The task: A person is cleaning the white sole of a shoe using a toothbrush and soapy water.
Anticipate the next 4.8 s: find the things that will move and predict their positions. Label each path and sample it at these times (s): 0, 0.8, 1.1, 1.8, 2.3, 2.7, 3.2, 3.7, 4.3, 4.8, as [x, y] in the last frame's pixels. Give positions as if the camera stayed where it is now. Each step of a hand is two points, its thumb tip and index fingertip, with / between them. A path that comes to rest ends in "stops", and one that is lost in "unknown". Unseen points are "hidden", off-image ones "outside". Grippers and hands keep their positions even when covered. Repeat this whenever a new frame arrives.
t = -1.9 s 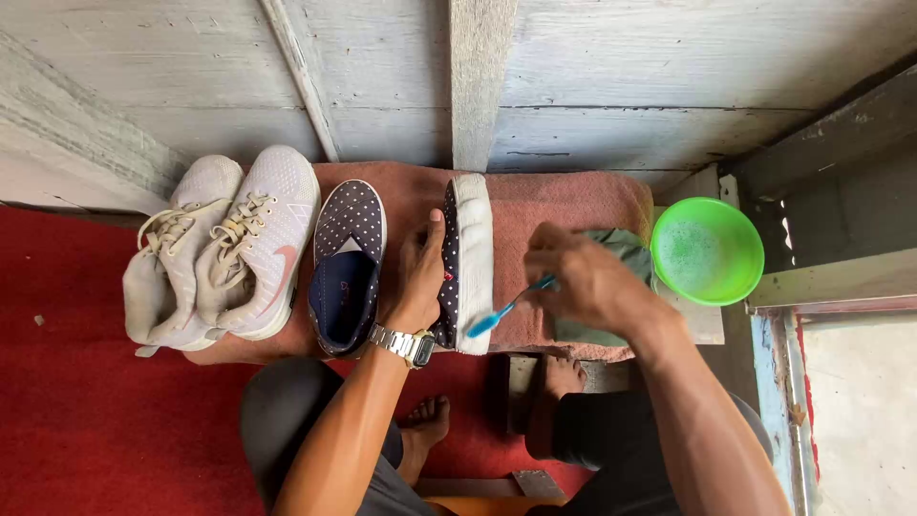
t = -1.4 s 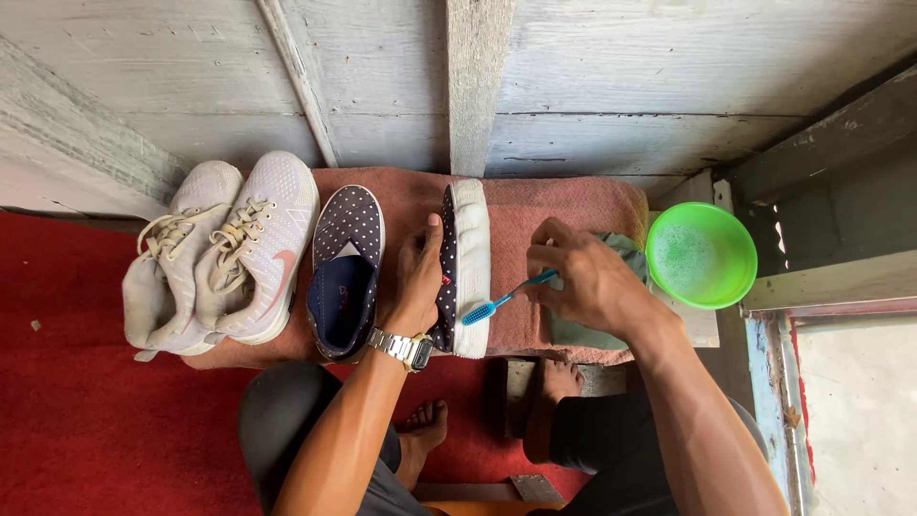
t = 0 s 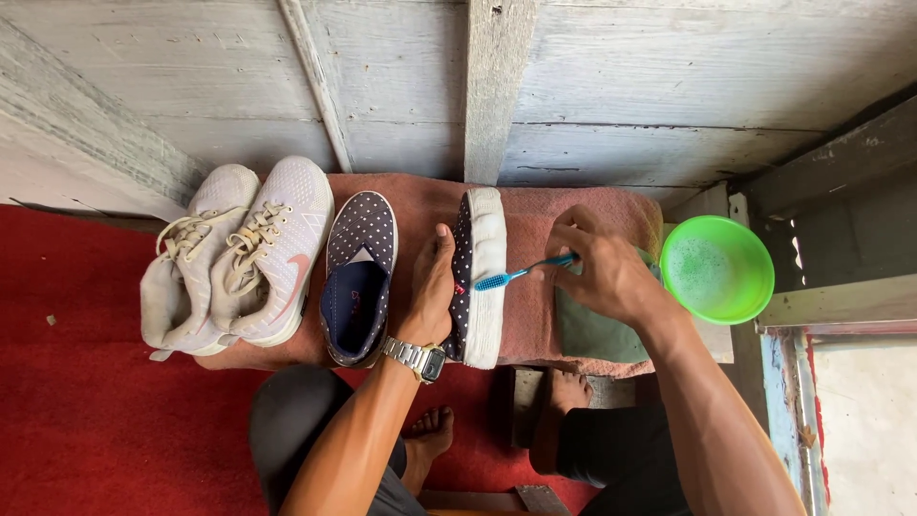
blue toothbrush: [527, 269] [551, 232] [557, 232] [573, 208] [567, 213] [579, 198] [578, 208] [569, 217] [556, 219] [544, 218]
navy polka-dot slip-on shoe: [476, 278] [488, 282] [491, 283] [496, 285] [495, 284] [498, 285] [496, 285] [498, 286] [493, 287] [480, 279]
left hand: [451, 219]/[465, 227] [454, 227]/[465, 215] [463, 218]/[466, 208] [446, 229]/[474, 211] [444, 228]/[474, 208] [448, 229]/[477, 207] [448, 233]/[469, 209] [457, 237]/[481, 212] [443, 234]/[469, 210] [437, 228]/[462, 203]
right hand: [545, 266]/[551, 259] [562, 241]/[582, 233] [566, 238]/[587, 231] [581, 209]/[602, 212] [575, 218]/[599, 219] [590, 200]/[611, 207] [587, 209]/[603, 219] [579, 217]/[598, 220] [568, 216]/[588, 216] [551, 222]/[570, 227]

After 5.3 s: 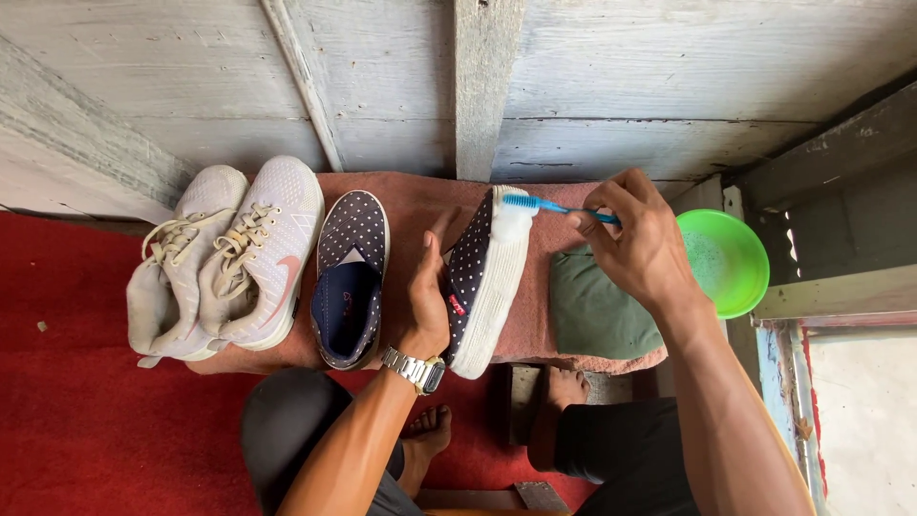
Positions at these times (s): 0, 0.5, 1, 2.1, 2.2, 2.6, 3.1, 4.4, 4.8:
blue toothbrush: [562, 209] [556, 221] [566, 207] [567, 207] [557, 219] [551, 217] [548, 213] [542, 215] [545, 223]
left hand: [433, 236]/[456, 202] [437, 235]/[463, 197] [445, 245]/[471, 204] [433, 233]/[462, 196] [435, 232]/[463, 197] [441, 235]/[464, 200] [438, 222]/[454, 195] [414, 234]/[456, 209] [413, 236]/[453, 212]
right hand: [571, 215]/[588, 214] [568, 218]/[587, 219] [577, 206]/[596, 209] [572, 214]/[591, 213] [569, 218]/[587, 218] [560, 221]/[579, 219] [560, 222]/[576, 219] stops

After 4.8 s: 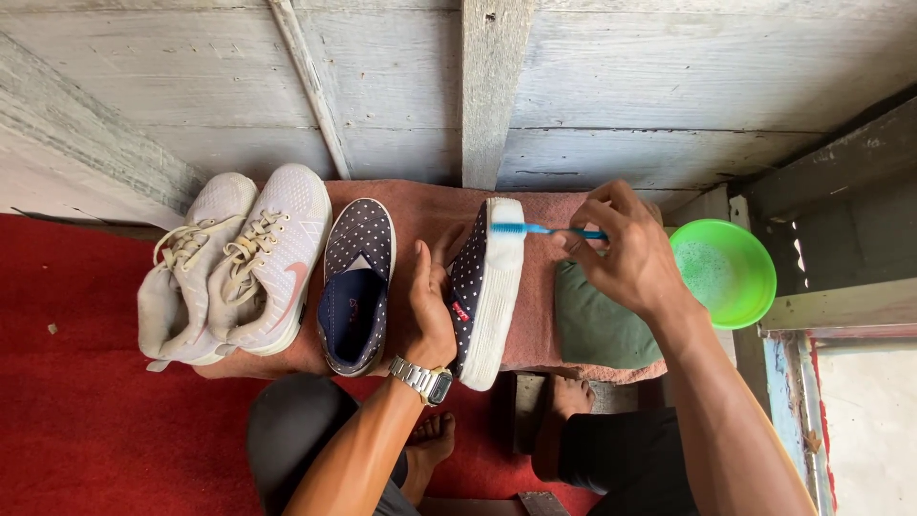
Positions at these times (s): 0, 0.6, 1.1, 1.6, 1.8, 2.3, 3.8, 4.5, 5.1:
blue toothbrush: [549, 231] [563, 214] [562, 225] [563, 216] [554, 229] [572, 206] [535, 239] stops
left hand: [418, 243]/[457, 219] [426, 244]/[462, 217] [428, 245]/[464, 217] [428, 248]/[463, 219] [429, 248]/[465, 218] [431, 249]/[465, 218] [419, 243]/[458, 219] [417, 235]/[457, 226] [444, 236]/[455, 231]
right hand: [559, 233]/[575, 232] [569, 220]/[586, 218] [569, 229]/[585, 226] [569, 218]/[585, 218] [561, 228]/[577, 228] [576, 210]/[594, 214] [548, 237]/[560, 232] [542, 245]/[556, 240] [546, 250]/[556, 245]

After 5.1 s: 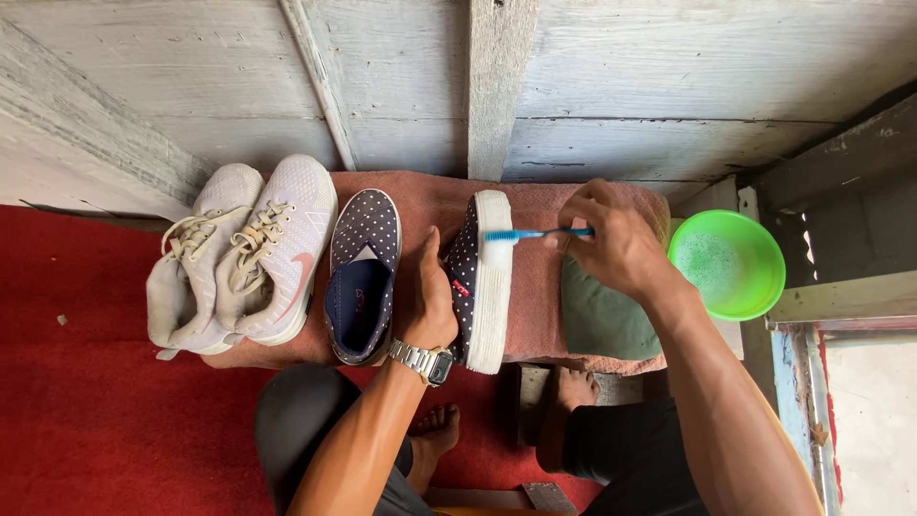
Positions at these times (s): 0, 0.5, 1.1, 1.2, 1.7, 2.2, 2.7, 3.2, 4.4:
blue toothbrush: [540, 234] [538, 238] [538, 240] [537, 247] [549, 230] [535, 257] [538, 250] [531, 271] [532, 283]
left hand: [453, 226]/[463, 223] [448, 231]/[448, 227] [445, 264]/[433, 235] [438, 267]/[438, 231] [442, 270]/[455, 236] [441, 267]/[450, 245] stops
right hand: [555, 241]/[565, 237] [555, 242]/[563, 238] [553, 245]/[565, 237] [554, 248]/[562, 240] [562, 239]/[572, 231] [554, 255]/[559, 251] [556, 259]/[561, 252] [554, 273]/[549, 262] [550, 287]/[551, 276]

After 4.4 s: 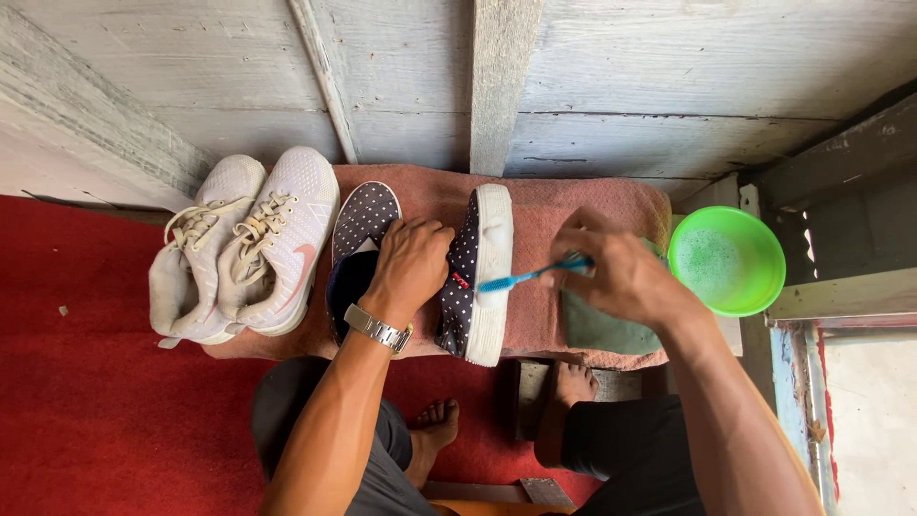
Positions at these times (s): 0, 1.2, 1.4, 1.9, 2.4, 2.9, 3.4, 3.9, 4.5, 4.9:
blue toothbrush: [533, 274] [529, 288] [517, 309] [525, 302] [510, 326] [510, 335] [524, 317] [511, 331] [523, 320] [521, 325]
right hand: [551, 279]/[552, 267] [546, 293]/[536, 273] [538, 303]/[528, 283] [544, 306]/[537, 293] [538, 320]/[534, 304] [531, 329]/[531, 315] [538, 317]/[543, 306] [529, 323]/[534, 309] [540, 322]/[542, 306] [536, 320]/[540, 307]

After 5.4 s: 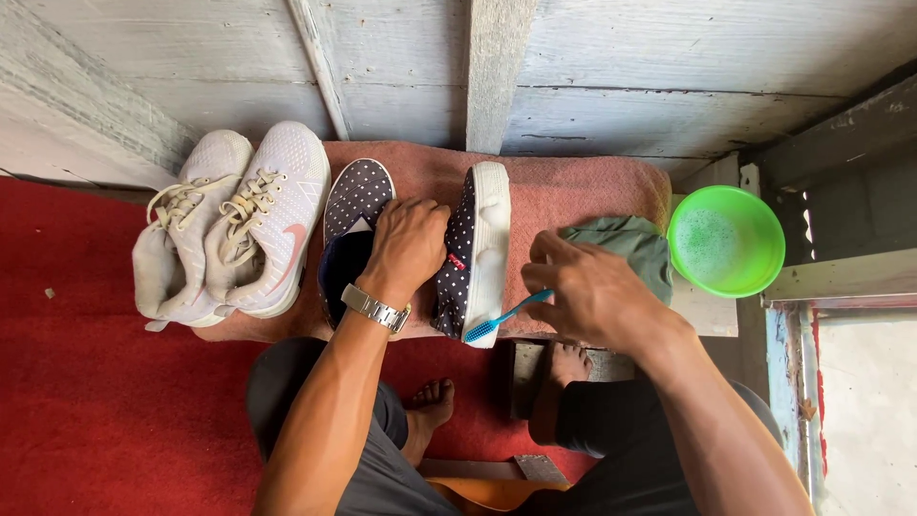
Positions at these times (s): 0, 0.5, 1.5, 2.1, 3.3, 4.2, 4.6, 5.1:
blue toothbrush: [509, 314] [534, 260] [524, 267] [530, 260] [531, 261] [515, 306] [521, 289] [526, 283]
right hand: [529, 306]/[530, 291] [548, 270]/[550, 257] [545, 262]/[547, 257] [547, 266]/[552, 252] [548, 271]/[549, 259] [533, 292]/[530, 277] [541, 291]/[533, 272] [542, 284]/[540, 269]

